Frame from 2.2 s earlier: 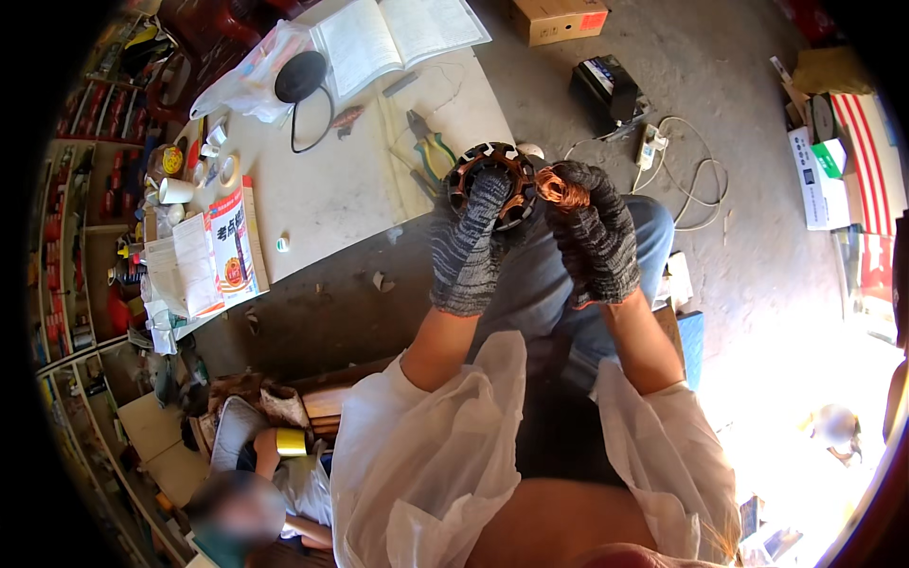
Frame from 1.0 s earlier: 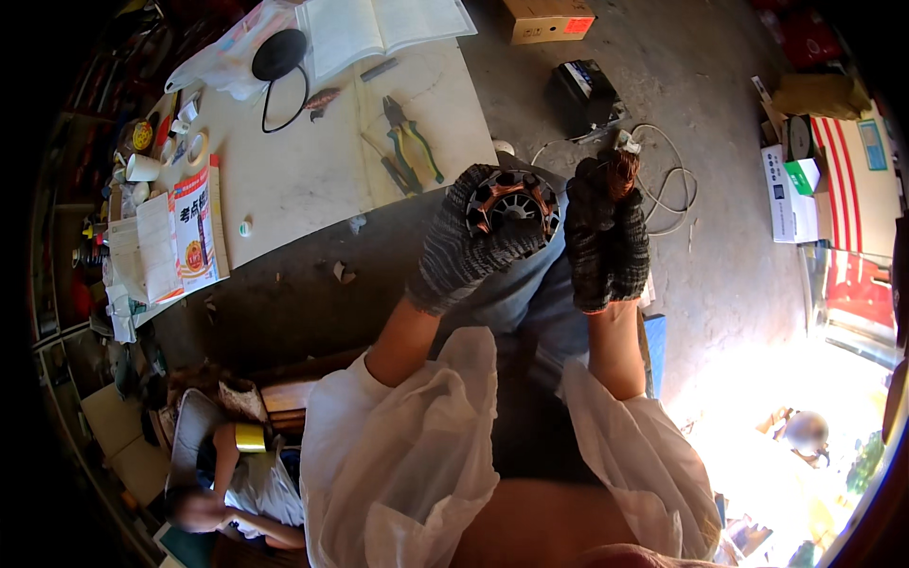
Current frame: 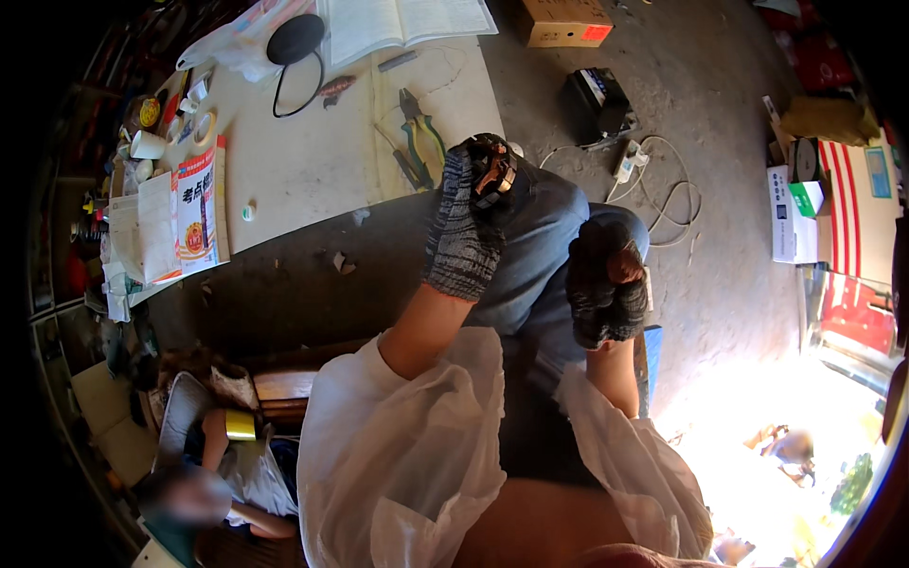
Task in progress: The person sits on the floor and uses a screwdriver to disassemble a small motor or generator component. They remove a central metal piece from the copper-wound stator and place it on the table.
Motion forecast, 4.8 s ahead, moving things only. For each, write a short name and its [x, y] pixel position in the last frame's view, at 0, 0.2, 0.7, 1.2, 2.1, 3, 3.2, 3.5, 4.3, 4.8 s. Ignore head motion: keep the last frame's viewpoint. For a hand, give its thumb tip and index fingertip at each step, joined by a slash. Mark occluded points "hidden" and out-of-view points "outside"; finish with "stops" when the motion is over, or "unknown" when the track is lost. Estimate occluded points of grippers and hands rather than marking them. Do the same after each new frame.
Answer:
round copper-wound motor armature: [491, 170] [504, 187] [472, 193] [491, 179] [499, 193] [475, 197] [480, 189] [489, 192] [488, 164] [501, 162]
bundle of copper wire: [623, 263] [658, 206] [546, 211] [605, 224] [604, 164] [549, 193] [551, 204] [542, 241] [602, 186] [640, 179]
left hand: [453, 153]/[482, 144] [467, 168]/[503, 160] [466, 192]/[470, 153] [456, 175]/[485, 154] [485, 184]/[498, 160] [478, 197]/[480, 159] [484, 186]/[484, 154] [492, 184]/[500, 165] [472, 145]/[492, 144] [469, 142]/[502, 139]
right hand: [639, 278]/[617, 223] [669, 235]/[651, 193] [561, 227]/[550, 206] [618, 234]/[597, 191] [602, 178]/[608, 161] [563, 211]/[550, 177] [565, 219]/[550, 185] [559, 247]/[548, 217] [617, 212]/[583, 172] [645, 207]/[622, 169]

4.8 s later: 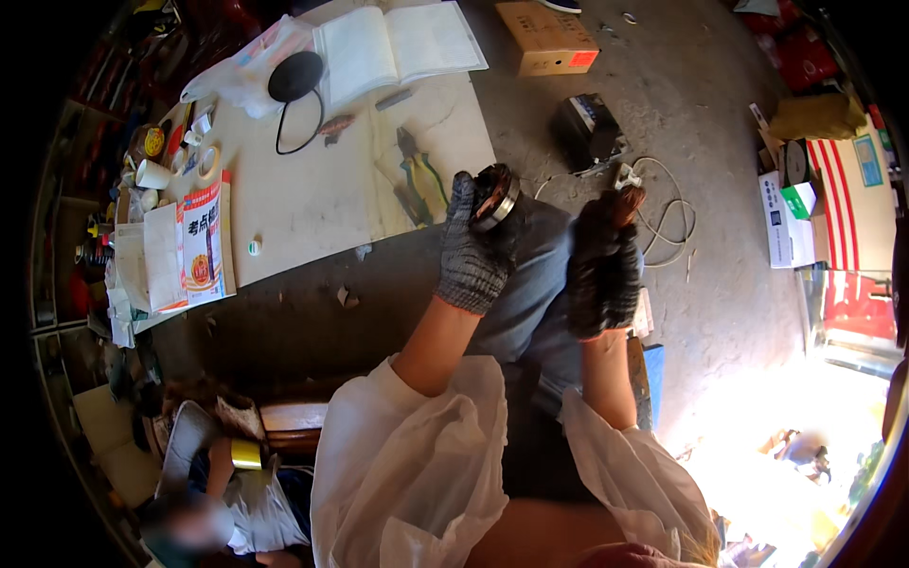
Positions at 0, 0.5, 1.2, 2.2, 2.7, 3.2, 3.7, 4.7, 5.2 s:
round copper-wound motor armature: [494, 197] [482, 209] [496, 227] [512, 215] [480, 222] [517, 245] [498, 210] [476, 216] [514, 237]
bundle of copper wire: [626, 204] [537, 203] [552, 161] [623, 162] [534, 300] [624, 177] [610, 292] [529, 280] [639, 195]
left hand: [464, 180]/[495, 176] [473, 196]/[481, 177] [490, 216]/[503, 197] [492, 207]/[505, 186] [452, 211]/[475, 189] [528, 239]/[527, 215] [477, 194]/[492, 187] [466, 207]/[472, 185] [487, 218]/[511, 205]
right hand: [632, 231]/[609, 196] [552, 218]/[530, 191] [574, 183]/[558, 163] [622, 191]/[624, 166] [554, 299]/[546, 272] [633, 205]/[610, 171] [625, 304]/[598, 261] [547, 284]/[533, 256] [643, 215]/[624, 187]

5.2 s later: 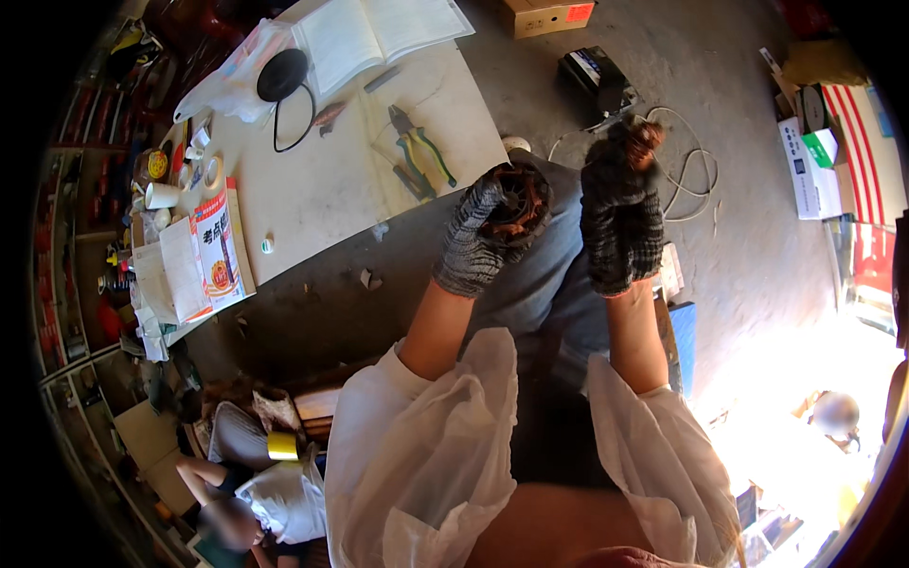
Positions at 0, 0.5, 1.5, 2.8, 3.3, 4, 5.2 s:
round copper-wound motor armature: [514, 202] [504, 181] [456, 177] [523, 190] [517, 183] [505, 185] [466, 198]
bundle of copper wire: [643, 143] [658, 169] [514, 313] [640, 173] [648, 181] [540, 340] [553, 260]
left hand: [482, 185]/[508, 169] [487, 163]/[506, 157] [431, 163]/[459, 150] [480, 175]/[526, 160] [536, 208]/[538, 163] [534, 211]/[511, 165] [506, 226]/[473, 167]
right hand: [650, 166]/[625, 136] [674, 186]/[643, 146] [537, 314]/[517, 287] [656, 188]/[615, 155] [658, 178]/[616, 148] [561, 350]/[549, 301] [560, 287]/[549, 236]

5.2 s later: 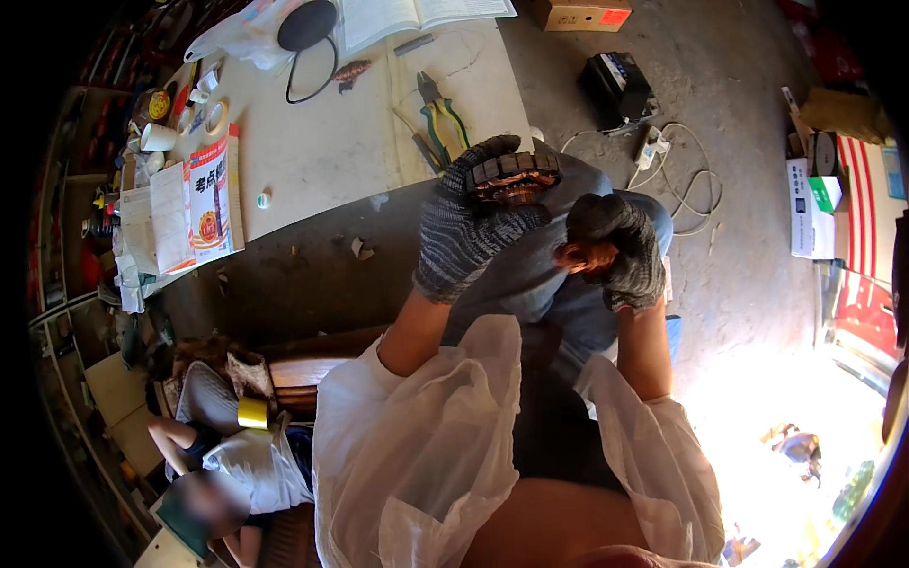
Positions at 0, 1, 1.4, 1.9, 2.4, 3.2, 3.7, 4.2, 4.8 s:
round copper-wound motor armature: [513, 177] [520, 183] [492, 171] [481, 169] [391, 143] [383, 150] stops
bundle of copper wire: [584, 256] [576, 199] [608, 191] [573, 186] [579, 208] [574, 188] [549, 193] [551, 201] [548, 191]
left hand: [539, 214]/[512, 147] [547, 206]/[528, 162] [519, 191]/[493, 150] [476, 173]/[474, 149] [400, 154]/[382, 122] [399, 145]/[381, 116] [527, 186]/[541, 158] [551, 213]/[542, 164] [535, 195]/[542, 165]
right hand: [588, 284]/[583, 231] [572, 219]/[587, 198] [597, 203]/[619, 181] [597, 209]/[583, 180] [610, 216]/[581, 189] [599, 206]/[588, 178] [581, 206]/[561, 180] [576, 226]/[565, 195] [558, 232]/[571, 198]

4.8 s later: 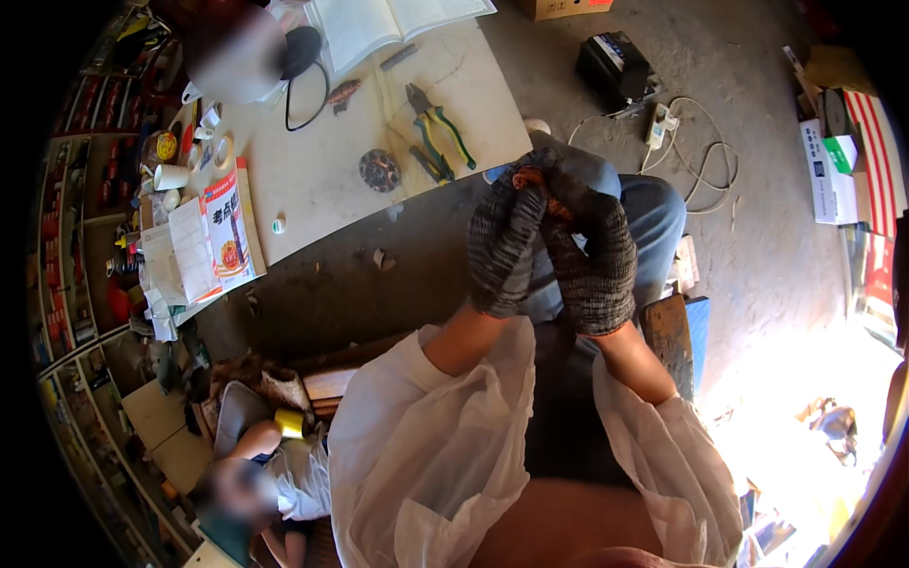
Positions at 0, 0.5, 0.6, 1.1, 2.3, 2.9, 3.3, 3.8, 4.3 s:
bundle of copper wire: [540, 190] [548, 191] [548, 192] [500, 200] [583, 263] [557, 248] [500, 215] [489, 205] [454, 184]
left hand: [525, 196]/[532, 164] [530, 195]/[536, 167] [541, 196]/[544, 171] [498, 219]/[511, 204] [598, 309]/[607, 229] [578, 278]/[589, 229] [502, 216]/[510, 180] [469, 206]/[476, 187] [414, 188]/[406, 173]
right hand: [556, 230]/[564, 195] [554, 220]/[562, 180] [555, 221]/[563, 181] [517, 243]/[513, 214] [617, 329]/[603, 285] [565, 296]/[588, 263] [519, 237]/[533, 198] [492, 223]/[489, 209] [458, 190]/[455, 181]

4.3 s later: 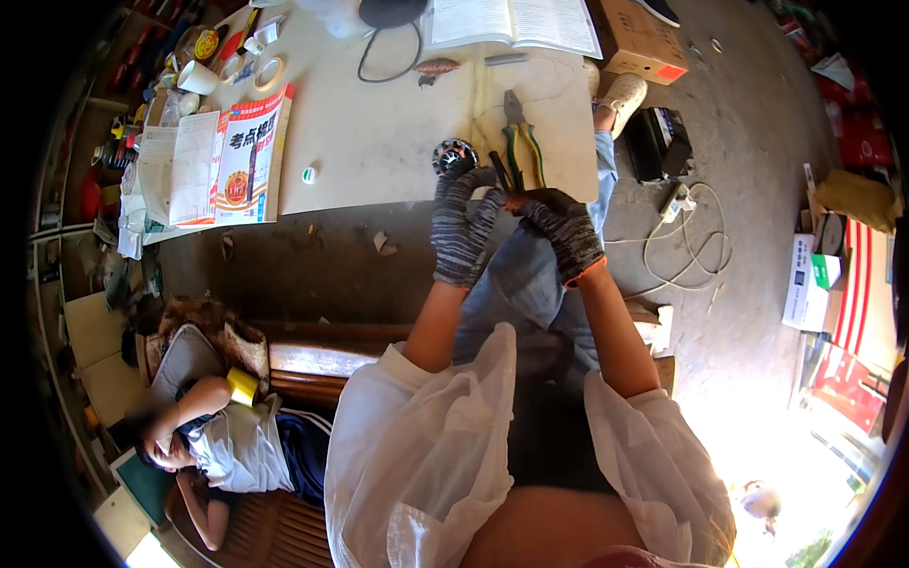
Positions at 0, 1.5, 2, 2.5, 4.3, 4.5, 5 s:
round copper-wound motor armature: [454, 158] [453, 156] [500, 175] [648, 233] [614, 245] [599, 245] [581, 235]
bundle of copper wire: [517, 203] [581, 163] [581, 163] [581, 163] [581, 163] [581, 163] hidden
left hand: [492, 195]/[488, 177] [471, 179]/[436, 136] [511, 204]/[480, 144] [637, 280]/[641, 173] [575, 256]/[601, 200] [560, 243]/[591, 199] [543, 218]/[574, 194]
right hand: [527, 212]/[522, 201] [548, 175]/[584, 158] [573, 205]/[589, 187] [656, 274]/[627, 211] unknown

